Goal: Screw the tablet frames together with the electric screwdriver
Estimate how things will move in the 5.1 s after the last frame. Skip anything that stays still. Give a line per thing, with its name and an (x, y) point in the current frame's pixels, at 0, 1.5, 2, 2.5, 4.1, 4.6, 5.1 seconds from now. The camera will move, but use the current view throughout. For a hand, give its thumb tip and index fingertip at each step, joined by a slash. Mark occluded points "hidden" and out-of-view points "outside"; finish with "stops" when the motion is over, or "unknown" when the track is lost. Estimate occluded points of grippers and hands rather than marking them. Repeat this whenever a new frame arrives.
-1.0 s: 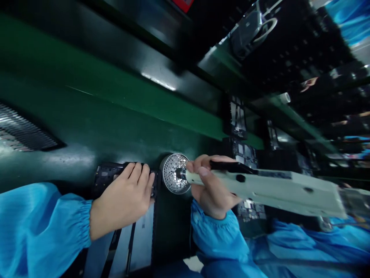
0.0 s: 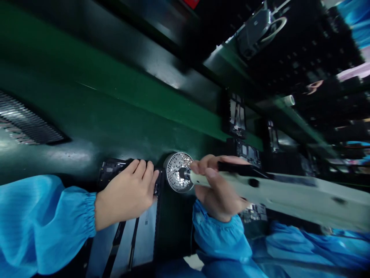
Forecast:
white electric screwdriver: (280, 195) (238, 208) hidden hidden (249, 162) (245, 162) (278, 175)
black and silver tablet frame: (126, 220) (115, 239) (137, 86) (121, 31) stops
black and silver tablet frame: hidden hidden (346, 206) (295, 204) (125, 210) stops
left hand: (156, 191)/(157, 170) (150, 256)/(152, 234) (126, 130)/(136, 115) (234, 214)/(239, 191) unknown
right hand: (207, 169)/(226, 160) (168, 182)/(179, 180) outside outside (203, 154)/(212, 147) (199, 153)/(209, 148) (214, 160)/(227, 151)

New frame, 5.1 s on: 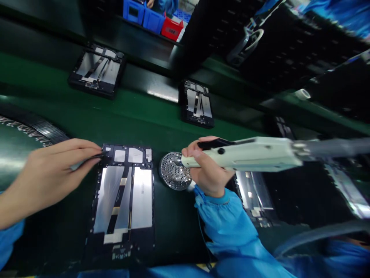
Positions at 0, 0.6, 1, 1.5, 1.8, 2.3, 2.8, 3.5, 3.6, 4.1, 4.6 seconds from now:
white electric screwdriver: (243, 155) (270, 165) (260, 163) (215, 154) (212, 156) (235, 160) (229, 148) (226, 149) (225, 149) (223, 169) (190, 167)
black and silver tablet frame: (123, 202) (129, 213) (133, 218) (133, 215) (133, 214) (130, 213) (130, 209) (129, 208) stops
thin black plastic strip: (92, 158) (132, 163) (148, 165) hidden hidden hidden hidden hidden hidden hidden hidden
right hand: (192, 150)/(202, 142) (206, 154)/(219, 146) (195, 156)/(206, 141) (173, 156)/(177, 144) (173, 157)/(177, 147) (186, 155)/(193, 143) (185, 146)/(192, 138) (184, 147)/(190, 142) (183, 148)/(189, 143) (183, 162)/(190, 147) (159, 167)/(159, 156)

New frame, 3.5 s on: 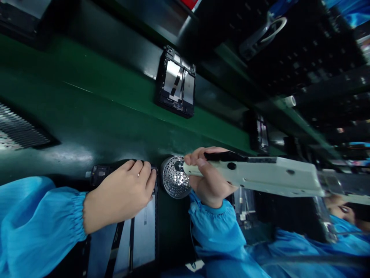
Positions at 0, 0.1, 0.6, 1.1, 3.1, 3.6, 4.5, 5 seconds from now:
white electric screwdriver: (257, 175) (256, 174) (295, 236) (239, 222) hidden (278, 149) (250, 159) (249, 159)
black and silver tablet frame: (124, 224) (124, 224) (124, 224) (124, 225) (73, 16) outside stops
black and silver tablet frame: (177, 82) (177, 82) (177, 82) (177, 82) (177, 82) (171, 31) (124, 216) (124, 216)
left hand: (150, 189)/(153, 171) (150, 189)/(153, 171) (148, 191)/(151, 165) (149, 189)/(154, 166) (98, 77)/(102, 59) (153, 46)/(143, 40) (55, 149)/(33, 133) (60, 151)/(47, 143)
right hand: (197, 158)/(207, 154) (196, 159)/(206, 155) (206, 189)/(230, 180) (171, 190)/(180, 184) unknown

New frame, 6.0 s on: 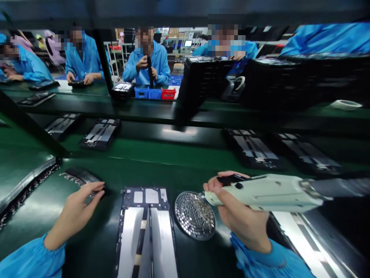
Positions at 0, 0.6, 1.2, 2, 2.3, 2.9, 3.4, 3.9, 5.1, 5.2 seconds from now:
white electric screwdriver: (263, 194) (271, 196) (267, 191) (209, 197) (204, 198) (201, 198) (239, 189) (226, 183) (193, 209) (191, 209)
black and silver tablet frame: (147, 239) (147, 239) (147, 247) (147, 269) (147, 262) (146, 257) (148, 248) (148, 244) (143, 247) (142, 245)
thin black plastic strip: (99, 191) (155, 188) (156, 187) hidden hidden hidden hidden hidden hidden hidden
left hand: (102, 191)/(104, 185) (159, 190)/(162, 187) (166, 205)/(169, 196) (177, 240)/(173, 216) (178, 240)/(173, 215) (178, 238)/(173, 214) (175, 235)/(174, 213) stops
right hand: (212, 185)/(222, 177) (215, 188)/(226, 180) (213, 187)/(224, 178) (180, 196)/(183, 187) (176, 196)/(183, 189) (175, 196)/(181, 193) (204, 187)/(211, 180) (195, 183)/(203, 178) (172, 210)/(170, 197) (171, 211)/(169, 199)

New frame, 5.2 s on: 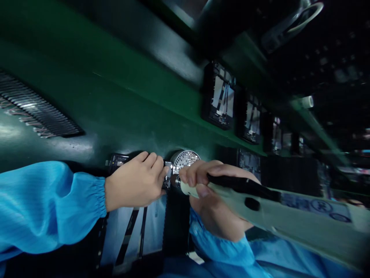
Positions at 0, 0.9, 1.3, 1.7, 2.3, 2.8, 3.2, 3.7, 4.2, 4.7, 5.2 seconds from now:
white electric screwdriver: (280, 214) (288, 220) outside (326, 176) (329, 175) (318, 184) (278, 166) (264, 166) (358, 213) (369, 211) (363, 223)
black and silver tablet frame: (136, 215) (136, 235) (141, 176) (129, 9) stops
black and silver tablet frame: (221, 96) (221, 96) (221, 96) (221, 96) (231, 56) (134, 201) (129, 204) (129, 204) (129, 204) (131, 202) (135, 217)
left hand: (167, 187)/(163, 168) (160, 214)/(161, 194) (138, 210)/(149, 195) (172, 97)/(175, 82) (185, 67)/(183, 64) (129, 244)/(124, 225) (74, 136)/(64, 120) (68, 136)/(68, 126) (159, 147)/(160, 142) (160, 161)/(161, 147) (166, 190)/(165, 168)
right hand: (190, 182)/(209, 176) (201, 183)/(229, 173) (304, 165)/(333, 163) (281, 152)/(303, 147) (297, 153)/(316, 146) (244, 162)/(266, 153) (217, 155)/(237, 145) (209, 154)/(222, 151) (253, 173)/(286, 164) (256, 173)/(293, 167) (231, 178)/(264, 171)

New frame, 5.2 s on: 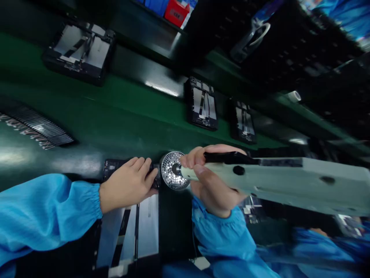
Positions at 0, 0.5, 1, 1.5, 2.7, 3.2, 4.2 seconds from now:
white electric screwdriver: (272, 178) (226, 164) (222, 167) (228, 171) (223, 166) (220, 163) (219, 166)
right hand: (194, 164)/(211, 153) (176, 158)/(187, 149) (172, 163)/(181, 155) (171, 162)/(179, 161) (172, 159)/(183, 148) (173, 161)/(184, 150) (174, 161)/(187, 147)

